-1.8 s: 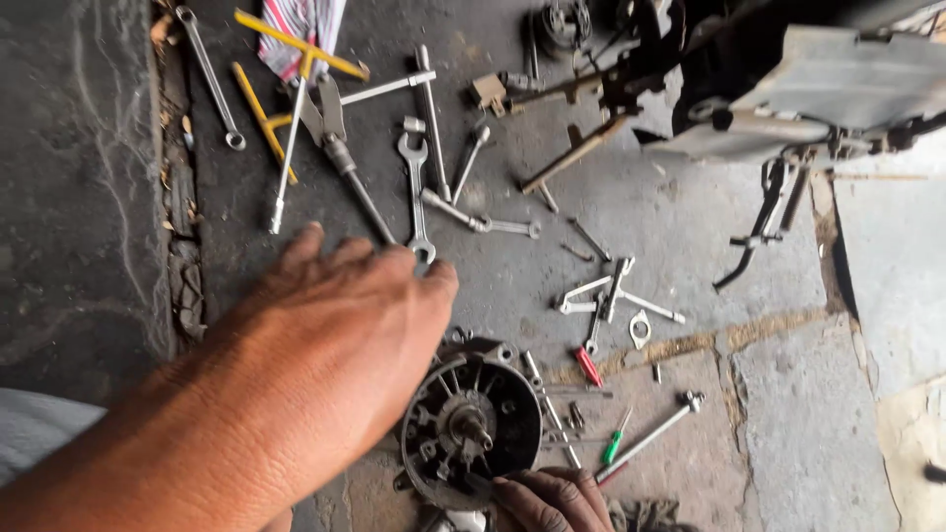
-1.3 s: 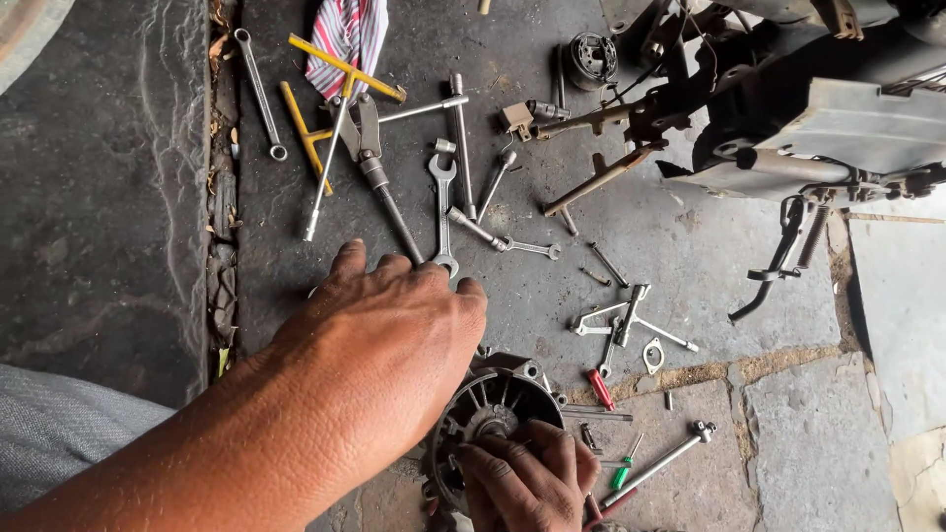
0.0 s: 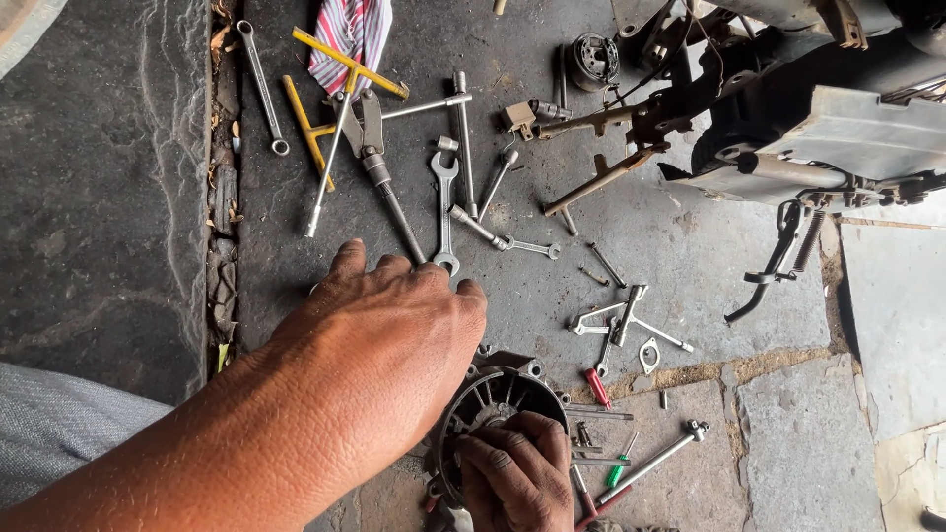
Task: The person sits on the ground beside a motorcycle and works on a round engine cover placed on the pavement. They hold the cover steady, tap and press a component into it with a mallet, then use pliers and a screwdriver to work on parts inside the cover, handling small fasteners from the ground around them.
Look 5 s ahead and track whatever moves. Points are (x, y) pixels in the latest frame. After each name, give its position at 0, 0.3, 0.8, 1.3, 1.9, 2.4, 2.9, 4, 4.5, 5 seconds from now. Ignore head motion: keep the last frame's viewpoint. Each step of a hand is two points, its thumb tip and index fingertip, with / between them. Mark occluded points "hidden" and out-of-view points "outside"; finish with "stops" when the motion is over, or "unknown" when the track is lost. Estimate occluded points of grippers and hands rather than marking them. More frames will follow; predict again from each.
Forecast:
small dark metal punch: hidden hidden hidden hidden hidden (470, 450) (432, 428) (433, 436) (433, 436) (433, 417)
left hand: (449, 354)/(442, 331) (440, 361)/(437, 322) (440, 362)/(438, 328) (429, 360)/(443, 327) (431, 376)/(441, 348) (423, 426)/(439, 396) (438, 444)/(453, 399) (419, 440)/(445, 432) (417, 442)/(445, 434) (415, 433)/(446, 423)
right hand: (459, 456)/(462, 441) (461, 455)/(461, 440) (455, 460)/(460, 443) (458, 460)/(456, 441) (461, 460)/(460, 444) (462, 458)/(467, 433) (467, 451)/(479, 426) unknown

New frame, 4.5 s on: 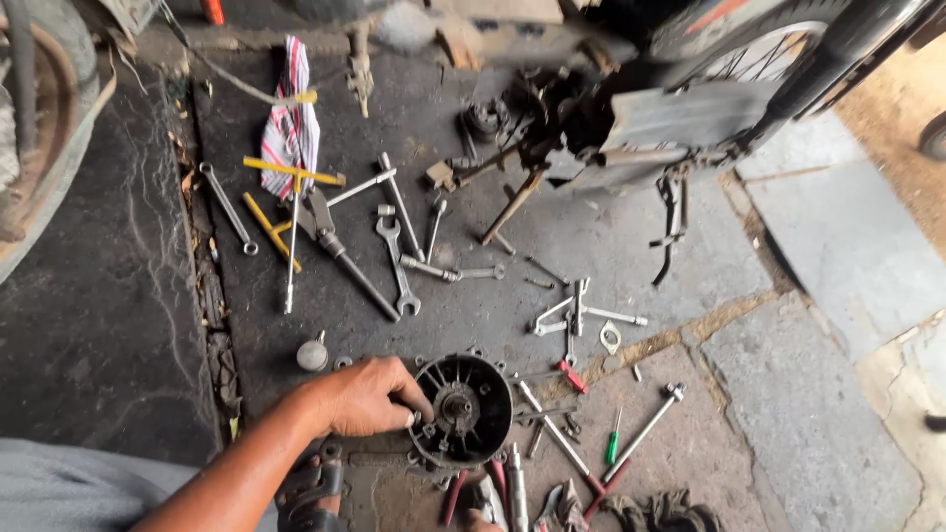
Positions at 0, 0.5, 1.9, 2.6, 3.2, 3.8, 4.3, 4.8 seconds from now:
steel-headed hammer: hidden (612, 426) (429, 416) (440, 414) (438, 413) (443, 409) (454, 403) (452, 404)
small dark metal punch: (417, 417) (418, 407) (389, 394) (389, 395) (393, 410) (393, 410) (396, 410) (405, 411)
left hand: (403, 421)/(429, 415) (406, 421)/(431, 410) (390, 428)/(417, 402) (393, 431)/(418, 407) (411, 433)/(414, 396) (410, 426)/(406, 408) (410, 428)/(402, 404) (414, 425)/(407, 396)

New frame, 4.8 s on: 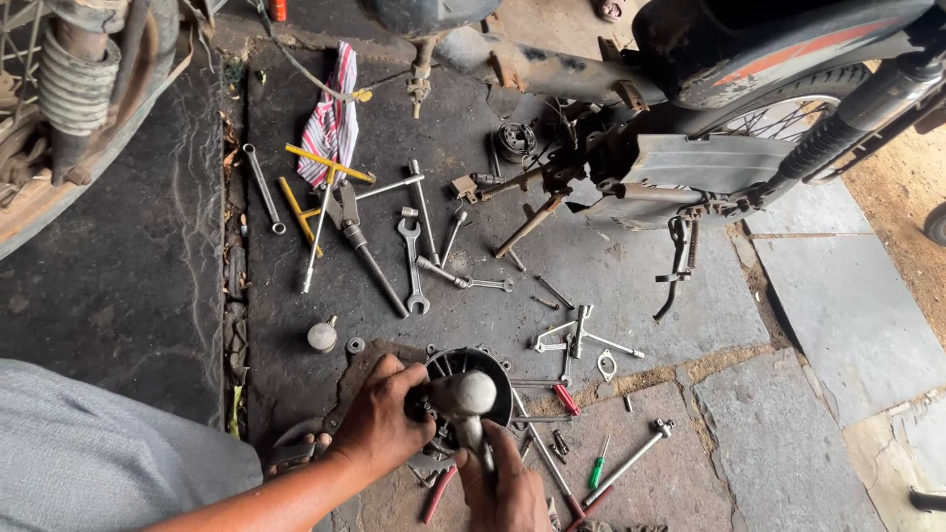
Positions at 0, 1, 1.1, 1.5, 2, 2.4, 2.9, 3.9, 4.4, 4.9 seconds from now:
steel-headed hammer: (464, 402) (606, 393) (622, 394) (602, 402) (602, 405) (591, 407) (587, 406) (583, 405) stops
left hand: (425, 419)/(422, 390) (439, 394)/(437, 380) (438, 406)/(434, 382) (444, 407)/(443, 384) (443, 401)/(441, 389) (443, 414)/(443, 404) (449, 410)/(449, 398) (448, 406)/(445, 395) stops
right hand: (461, 455)/(482, 419) (588, 447)/(587, 422) (603, 442)/(599, 422) (595, 446)/(588, 433) (597, 449)/(589, 441) (589, 451)/(582, 447) (586, 453)/(578, 443) (580, 451)/(569, 440) stops

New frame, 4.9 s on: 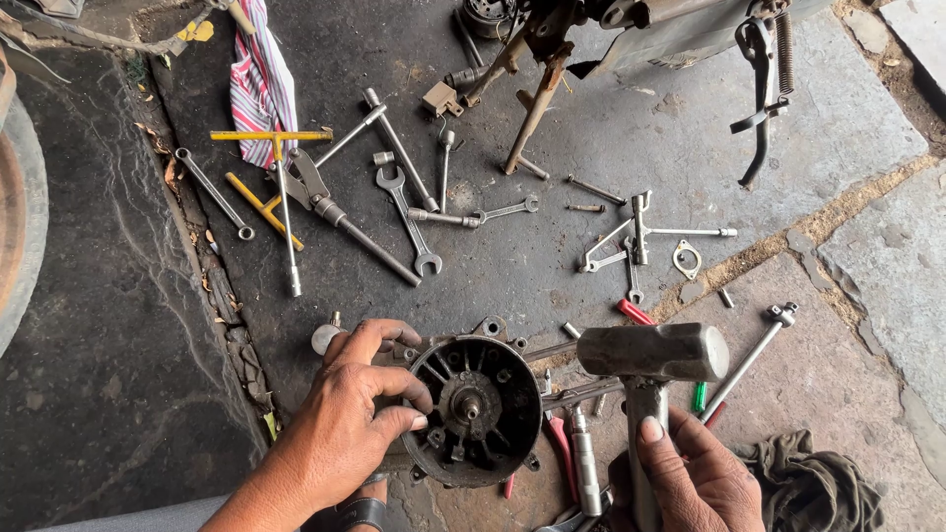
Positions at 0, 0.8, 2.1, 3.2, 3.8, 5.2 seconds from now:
steel-headed hammer: (650, 359) (642, 352) (524, 395) (520, 395) (498, 402) (557, 384)
left hand: (429, 422)/(427, 412) (429, 425)/(423, 401) (438, 414)/(429, 387) (422, 430)/(436, 396) (422, 432)/(444, 396) (420, 425)/(436, 405)
right hand: (651, 427)/(642, 409) (638, 424)/(641, 398) (539, 466)/(560, 420) (525, 457)/(554, 416) (503, 461)/(534, 414) (562, 461)/(595, 418)

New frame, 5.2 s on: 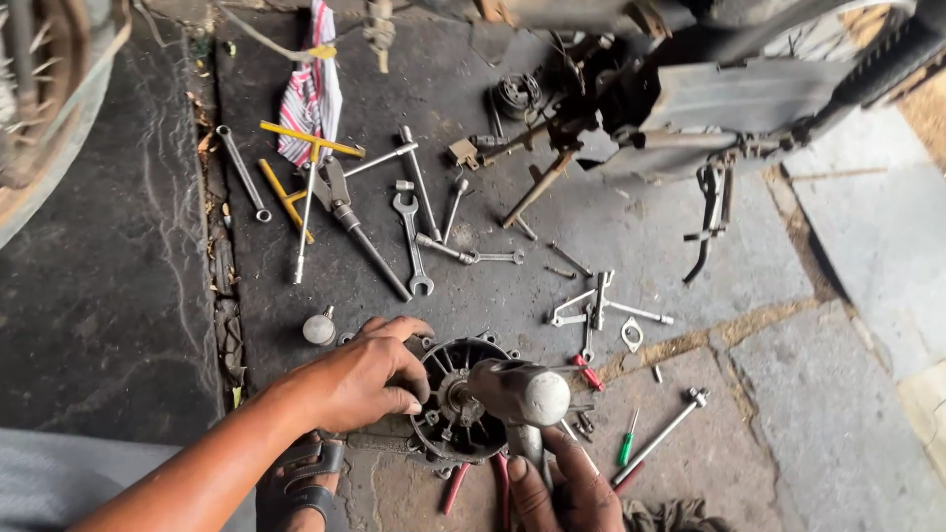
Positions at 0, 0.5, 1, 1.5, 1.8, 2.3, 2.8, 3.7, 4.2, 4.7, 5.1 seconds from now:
steel-headed hammer: (522, 398) (511, 400) (504, 398) (511, 396) (514, 394) (509, 394) (507, 395) (502, 394) (499, 395) (488, 403) (473, 418)
left hand: (413, 413)/(426, 399) (424, 416)/(431, 401) (431, 410)/(443, 393) (433, 407)/(434, 388) (432, 404)/(432, 387) (428, 413)/(434, 393) (430, 414)/(436, 396) (425, 410)/(436, 394) (428, 417)/(438, 396) (432, 421)/(444, 401) (435, 418)/(450, 400)
right hand: (523, 460)/(547, 430) (516, 455)/(540, 428) (508, 453)/(530, 425) (512, 452)/(529, 421) (513, 453)/(532, 419) (511, 451)/(529, 420) (507, 452)/(525, 419) (504, 453)/(520, 418) (500, 454)/(520, 419) (491, 459)/(508, 428) (476, 475)/(496, 436)

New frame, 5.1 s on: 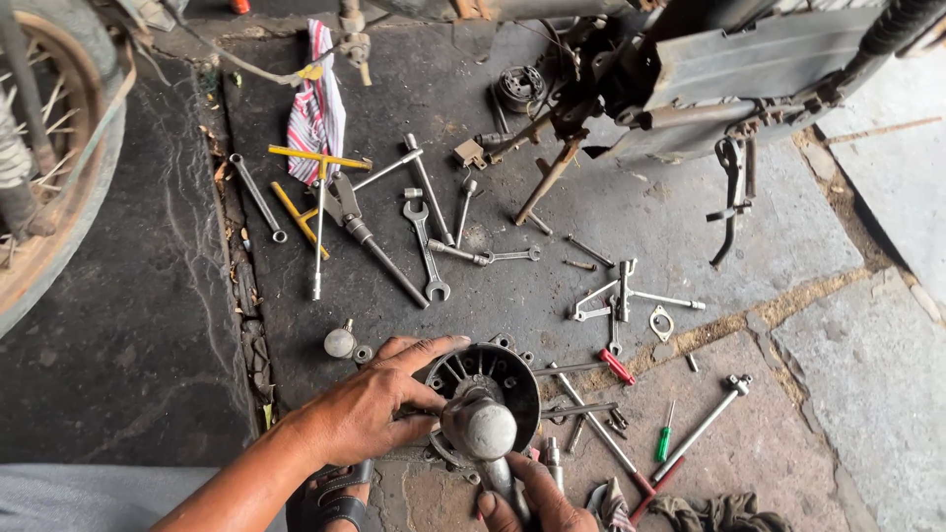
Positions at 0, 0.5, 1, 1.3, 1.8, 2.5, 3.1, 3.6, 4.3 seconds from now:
steel-headed hammer: (482, 432) (491, 422) (488, 420) (507, 421) (531, 412) (531, 409) (530, 407) (523, 407) (497, 410)
left hand: (431, 436)/(449, 416) (435, 425)/(453, 410) (427, 419)/(446, 411) (418, 435)/(439, 412) (428, 446)/(422, 424) (438, 414)/(424, 411) (441, 409)/(435, 402) (439, 412)/(431, 404) (434, 427)/(425, 416)
right hand: (484, 492)/(507, 450) (489, 472)/(520, 441) (483, 472)/(514, 443) (505, 479)/(536, 448) (523, 473)/(551, 442) (530, 467)/(550, 441) (529, 466)/(550, 439) (523, 469)/(545, 439) (498, 471)/(517, 429)

